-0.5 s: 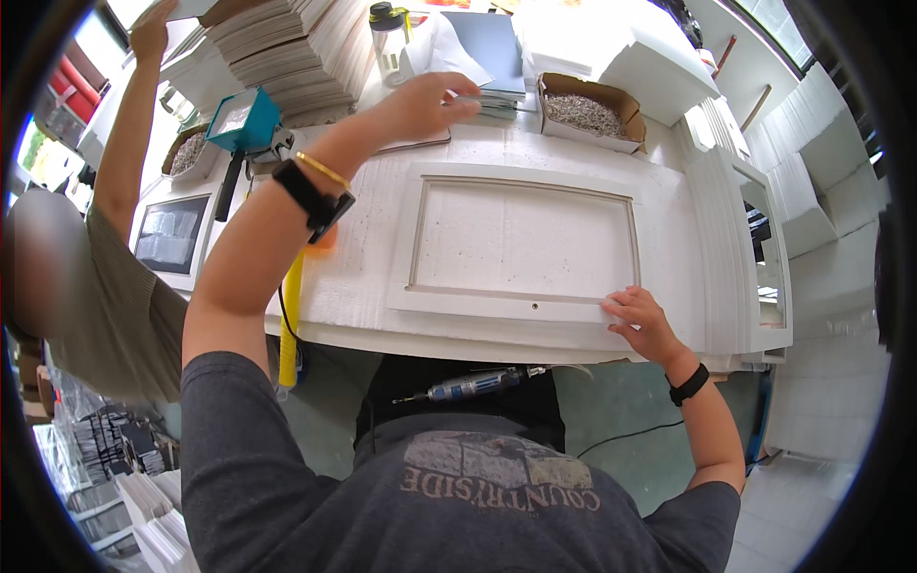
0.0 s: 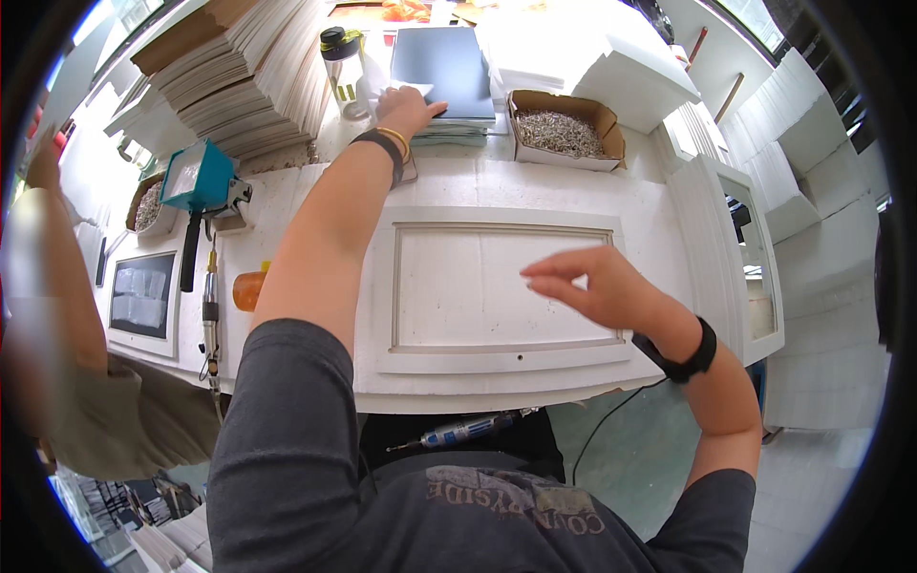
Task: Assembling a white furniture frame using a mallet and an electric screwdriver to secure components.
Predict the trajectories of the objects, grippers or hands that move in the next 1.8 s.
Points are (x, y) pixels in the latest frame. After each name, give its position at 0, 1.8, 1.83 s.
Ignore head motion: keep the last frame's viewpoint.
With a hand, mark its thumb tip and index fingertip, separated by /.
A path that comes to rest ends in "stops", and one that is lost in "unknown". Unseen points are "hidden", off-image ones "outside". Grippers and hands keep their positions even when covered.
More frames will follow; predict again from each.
left hand: (440, 105)/(402, 96) (375, 87)/(363, 97) (376, 87)/(364, 98)
right hand: (536, 284)/(528, 270) (492, 105)/(480, 123) (494, 103)/(483, 121)

